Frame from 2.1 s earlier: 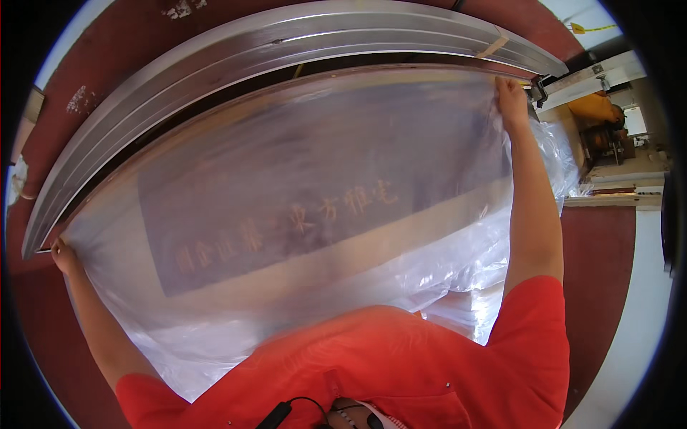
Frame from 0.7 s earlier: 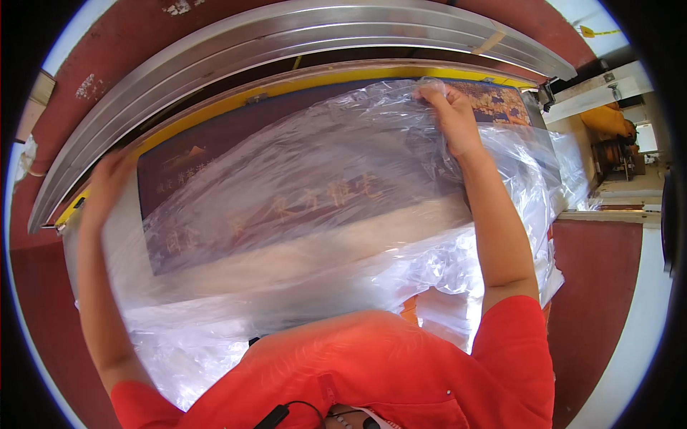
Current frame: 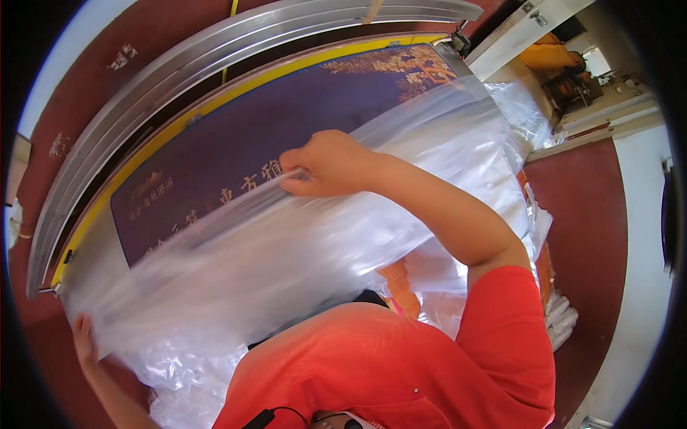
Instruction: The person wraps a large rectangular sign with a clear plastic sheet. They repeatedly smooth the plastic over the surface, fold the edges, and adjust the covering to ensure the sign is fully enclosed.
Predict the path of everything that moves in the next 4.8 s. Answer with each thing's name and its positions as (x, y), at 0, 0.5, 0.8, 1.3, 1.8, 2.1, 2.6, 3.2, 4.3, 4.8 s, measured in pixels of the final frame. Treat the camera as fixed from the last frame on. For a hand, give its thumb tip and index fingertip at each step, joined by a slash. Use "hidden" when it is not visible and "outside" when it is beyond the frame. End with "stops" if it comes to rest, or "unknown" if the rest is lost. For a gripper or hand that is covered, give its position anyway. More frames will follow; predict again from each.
large clear plastic sheet: (306, 241) (323, 191) (285, 227) (201, 303) (191, 319) (219, 278) (268, 249) (263, 246) (244, 206) (241, 208)
left hand: (86, 318)/(87, 316) (68, 291)/(67, 291) (77, 310)/(74, 310) (76, 288)/(75, 291) (77, 286)/(77, 288) (77, 285)/(76, 288) (77, 292)/(77, 296) (77, 309)/(79, 313) (65, 263)/(68, 272) (57, 260)/(61, 258)

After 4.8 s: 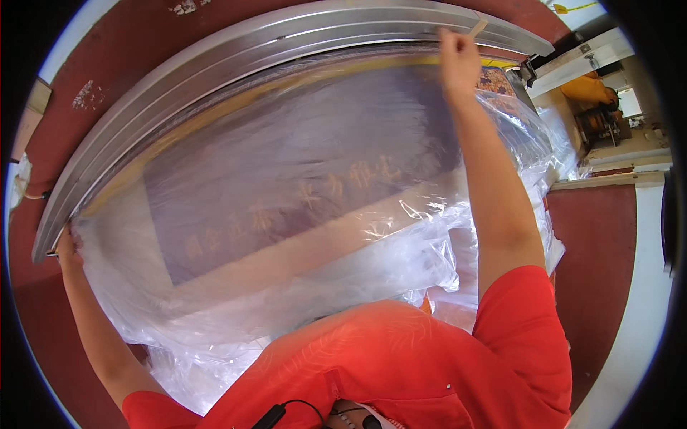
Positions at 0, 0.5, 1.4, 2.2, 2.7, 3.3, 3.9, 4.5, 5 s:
large clear plastic sheet: (301, 198) (323, 246) (371, 234) (352, 230) (341, 223) (258, 268) (225, 294) (257, 308) (315, 246)
left hand: (64, 222)/(68, 220) (120, 184)/(119, 183) (397, 114)/(387, 116) (91, 295)/(83, 289) (80, 282)/(74, 280) (86, 260)/(77, 253) (79, 257)/(84, 256) (81, 251)/(81, 252) (82, 266)/(83, 270)
right hand: (443, 33)/(446, 41) (309, 236)/(300, 171) (397, 250)/(404, 211) (586, 120)/(579, 109) (543, 151)/(551, 146) (469, 94)/(473, 71) (193, 342)/(183, 313) (590, 212)/(585, 196) (543, 172)/(546, 162)

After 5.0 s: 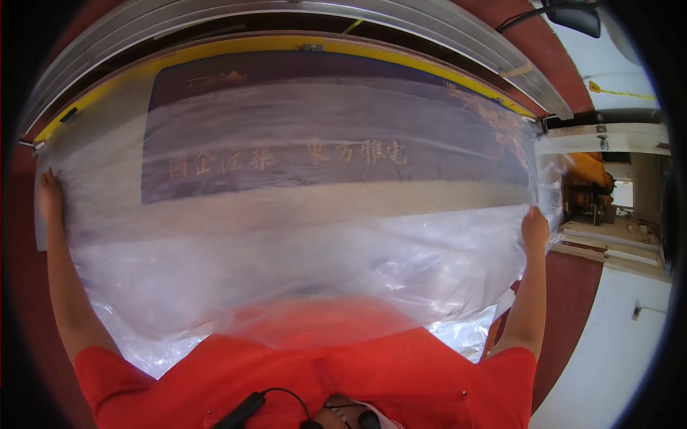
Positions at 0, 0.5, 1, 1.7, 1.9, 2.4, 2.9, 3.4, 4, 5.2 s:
large clear plastic sheet: (301, 209) (292, 216) (290, 222) (287, 159) (284, 159) (284, 166) (300, 193) (286, 198) (254, 220) (257, 169)
left hand: (50, 171)/(50, 176) (42, 193)/(43, 197) unknown
right hand: (525, 215)/(530, 207) (434, 141)/(454, 109) (445, 119)/(452, 121) (476, 77)/(476, 88) (486, 81)/(483, 89) (469, 71)/(464, 78) (397, 85)/(394, 89) (358, 203)/(373, 144) (421, 103)/(433, 103) (450, 67)/(437, 67)

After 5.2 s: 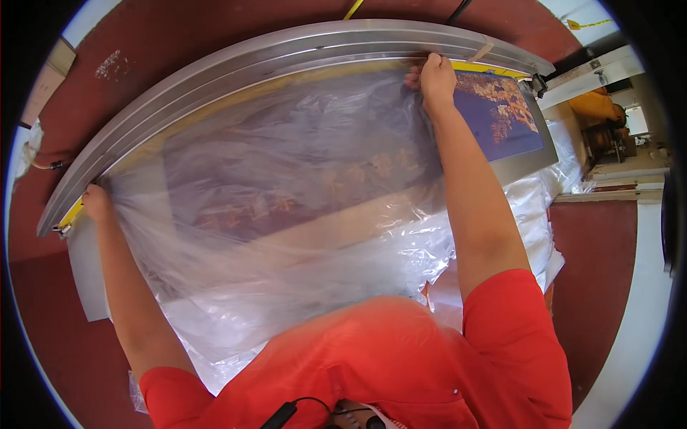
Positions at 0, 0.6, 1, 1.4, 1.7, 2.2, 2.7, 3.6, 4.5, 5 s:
large clear plastic sheet: (284, 204) (269, 235) (262, 345) (279, 328) (327, 314) (368, 184) (396, 185) (419, 183) (440, 213) (446, 269)
left hand: (103, 177)/(94, 186) (82, 266)/(91, 255) (198, 314)/(182, 305) (75, 361)/(75, 351) (81, 331)/(80, 333) (89, 213)/(86, 222) (89, 233)/(89, 242) (101, 242)/(92, 236) (95, 197)/(83, 184) (450, 368)/(475, 329)
right hand: (435, 58)/(423, 61) (353, 83)/(352, 89) (242, 282)/(253, 278) (421, 279)/(430, 272) (525, 252)/(520, 240) (531, 152)/(539, 141) (596, 140)/(594, 129) (536, 230)/(535, 235) (507, 255)/(506, 254) (503, 323)/(496, 300)

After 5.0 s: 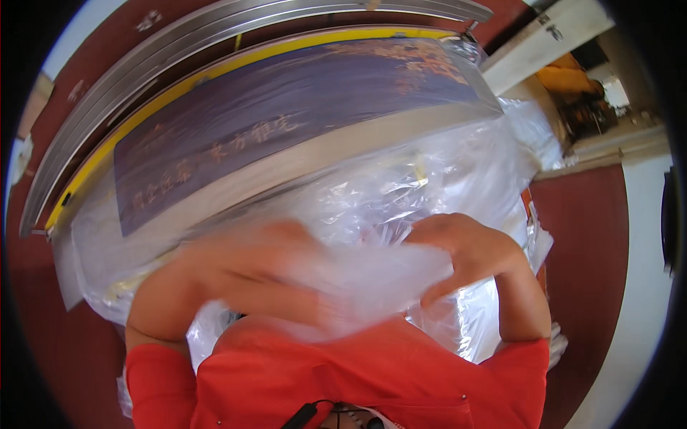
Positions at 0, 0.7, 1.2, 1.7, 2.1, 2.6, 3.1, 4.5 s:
large clear plastic sheet: (311, 214) (294, 162) (183, 237) (187, 233) (178, 247) (175, 248) (204, 210) (233, 200)
left hand: (311, 333)/(357, 288) (86, 139)/(88, 135) (76, 298)/(73, 284) (101, 207)/(83, 198) (104, 235)/(83, 232) (79, 237)/(78, 244) (67, 254)/(67, 256) (58, 238)/(60, 240)
right hand: (424, 290)/(416, 263) (474, 205)/(476, 189) (352, 91)/(359, 63) (381, 95)/(382, 68) (375, 88)/(378, 64) (373, 88)/(374, 64) (356, 96)/(360, 64) (364, 56)/(369, 63)

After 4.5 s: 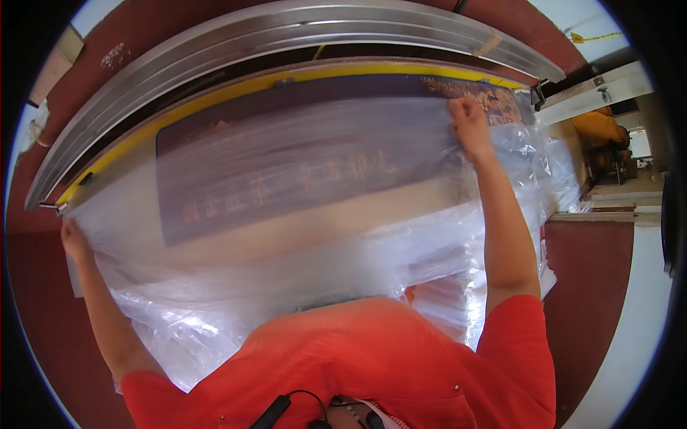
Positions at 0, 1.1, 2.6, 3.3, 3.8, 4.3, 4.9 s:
large clear plastic sheet: (295, 220) (290, 195) (284, 239) (279, 227) (272, 242) (256, 231) (262, 208)
left hand: (69, 218)/(71, 220) (75, 175)/(81, 173) (106, 222)/(105, 231) (110, 216)/(108, 220) (103, 250)/(105, 254) (69, 215)/(74, 212) (96, 153)/(104, 153)
right hand: (452, 101)/(452, 107) (442, 66)/(446, 73) (461, 129)/(471, 126) (398, 127)/(415, 92) (402, 102)/(414, 88) (429, 78)/(425, 91) (446, 60)/(439, 70)

